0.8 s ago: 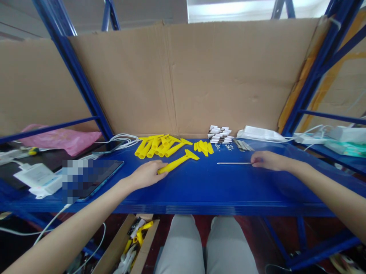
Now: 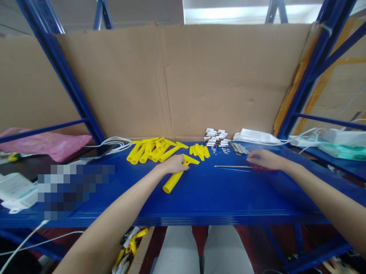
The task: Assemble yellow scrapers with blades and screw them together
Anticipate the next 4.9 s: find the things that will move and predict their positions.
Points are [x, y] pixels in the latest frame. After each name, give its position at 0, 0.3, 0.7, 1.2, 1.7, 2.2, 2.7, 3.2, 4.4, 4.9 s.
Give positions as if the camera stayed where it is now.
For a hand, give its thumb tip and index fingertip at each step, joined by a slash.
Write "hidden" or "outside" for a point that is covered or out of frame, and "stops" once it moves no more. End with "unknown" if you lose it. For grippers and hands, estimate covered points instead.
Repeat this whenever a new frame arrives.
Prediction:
yellow scraper handle: [177, 174] [180, 177] [184, 180] stops
metal scraper blade: hidden hidden hidden hidden hidden hidden [236, 147] [236, 146] [195, 155] [193, 151]
left hand: [188, 167]/[185, 167] [188, 165]/[184, 166] [191, 166]/[185, 162] [190, 165]/[184, 162] [191, 165]/[183, 164] [191, 165]/[184, 169] [190, 164]/[182, 167] [188, 162]/[182, 165] [195, 159]/[193, 164] [193, 169]/[183, 175]
right hand: [246, 159]/[248, 163] [240, 148]/[243, 154] [236, 153]/[240, 155] [239, 149]/[241, 153] [239, 151]/[239, 152] [238, 150]/[239, 151] [238, 151]/[239, 152] [241, 147]/[241, 145] [194, 159]/[196, 157] [195, 152]/[196, 154]

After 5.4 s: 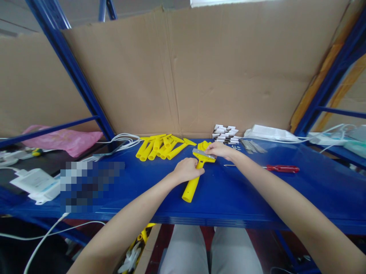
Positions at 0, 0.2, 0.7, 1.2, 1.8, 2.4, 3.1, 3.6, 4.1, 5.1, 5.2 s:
yellow scraper handle: [194, 178] [195, 178] [195, 178] [195, 179] [195, 178] [194, 184] [187, 181] stops
left hand: [201, 168]/[196, 171] [202, 168]/[196, 171] [202, 168]/[196, 171] [203, 169]/[197, 171] [203, 169]/[197, 171] [197, 153]/[202, 157] [196, 150]/[201, 156] [197, 151]/[202, 157] [194, 151]/[197, 155] [195, 149]/[192, 151] [194, 149]/[192, 151]
right hand: [206, 153]/[207, 155] [208, 154]/[209, 156] [207, 154]/[210, 156] [208, 156]/[213, 158] [207, 156]/[211, 157] [204, 162]/[209, 161] [203, 160]/[208, 160] [202, 161]/[209, 161] [200, 162]/[206, 163] [200, 158]/[204, 159] [202, 159]/[205, 159]

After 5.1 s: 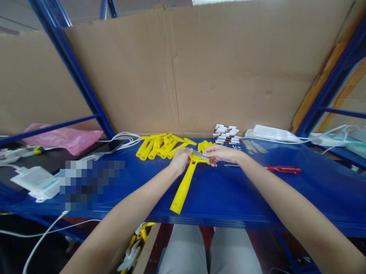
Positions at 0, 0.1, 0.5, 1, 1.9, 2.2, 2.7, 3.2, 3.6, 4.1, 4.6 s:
yellow scraper handle: [186, 181] [186, 181] [186, 181] [185, 180] [193, 180] [193, 179] [194, 179] [196, 180] [196, 181] stops

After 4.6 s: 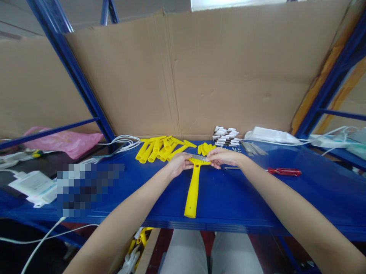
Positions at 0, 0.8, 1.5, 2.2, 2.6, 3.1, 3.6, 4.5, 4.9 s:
yellow scraper handle: [194, 185] [200, 188] [199, 193] [200, 194] [199, 195] [194, 183] stops
metal scraper blade: [200, 158] [205, 160] [208, 164] [209, 165] [209, 166] [197, 158] stops
yellow clamp plate: hidden hidden hidden hidden hidden hidden [209, 150] [211, 142] [213, 138]
left hand: [192, 156]/[194, 154] [195, 156]/[197, 154] [198, 157]/[199, 155] [199, 159]/[199, 156] [198, 160]/[199, 155] [188, 156]/[189, 151] stops
right hand: [203, 162]/[207, 162] [200, 158]/[203, 159] [198, 161]/[206, 162] [201, 162]/[205, 162] [200, 163]/[205, 163] [209, 146]/[210, 147] [203, 150]/[209, 152] [211, 141]/[210, 142] [211, 135]/[213, 133]

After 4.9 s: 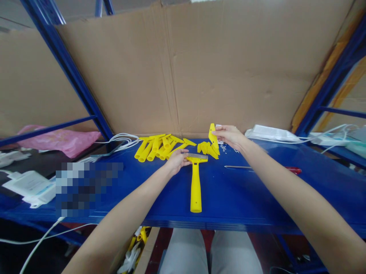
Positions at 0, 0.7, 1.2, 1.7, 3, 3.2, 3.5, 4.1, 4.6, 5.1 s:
yellow scraper handle: [196, 180] [197, 181] [197, 182] [196, 181] [197, 182] [196, 182] [195, 181] [195, 181] [196, 178] [190, 174]
yellow clamp plate: [213, 136] [197, 151] [198, 153] [198, 152] [200, 156] [200, 156] [200, 156] [199, 156] [196, 154] [197, 152]
left hand: [189, 155]/[189, 149] [190, 154]/[190, 149] [189, 153]/[191, 149] [189, 151]/[192, 148] [190, 150]/[191, 150] [191, 149]/[190, 150] [191, 150]/[189, 150] [191, 150]/[189, 147] [187, 149]/[187, 145] [196, 155]/[199, 157]
right hand: [211, 133]/[213, 132] [193, 150]/[193, 149] [193, 152]/[193, 151] [193, 151]/[193, 150] [192, 154]/[192, 153] [191, 154]/[192, 152] [190, 154]/[192, 153] [192, 154]/[194, 154] [196, 155]/[201, 158] [199, 154]/[202, 156]

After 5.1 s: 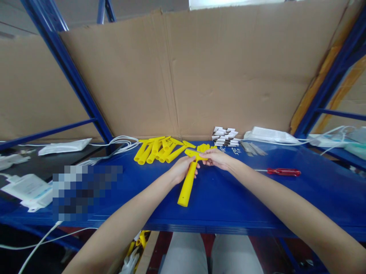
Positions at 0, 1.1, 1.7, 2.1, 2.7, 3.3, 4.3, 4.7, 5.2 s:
yellow scraper handle: [190, 177] [185, 180] [184, 181] [184, 182] [184, 181] [187, 183] stops
yellow clamp plate: [196, 155] [200, 158] [202, 163] [202, 163] [204, 163] [209, 167] stops
small silver screw: hidden hidden hidden hidden [223, 150] [216, 154] [203, 158] stops
left hand: [196, 157]/[199, 159] [199, 164]/[193, 149] [200, 170]/[200, 162] [200, 169]/[200, 162] [201, 171]/[201, 164] [205, 174]/[206, 164] [206, 175]/[204, 168] [206, 175]/[203, 165] [206, 175]/[204, 164]
right hand: [198, 156]/[201, 158] [199, 158]/[200, 161] [227, 151]/[225, 155] [227, 155]/[228, 160] [225, 155]/[225, 159] [216, 155]/[219, 157] [206, 158]/[206, 162] [206, 161]/[203, 164] [209, 160]/[201, 163]

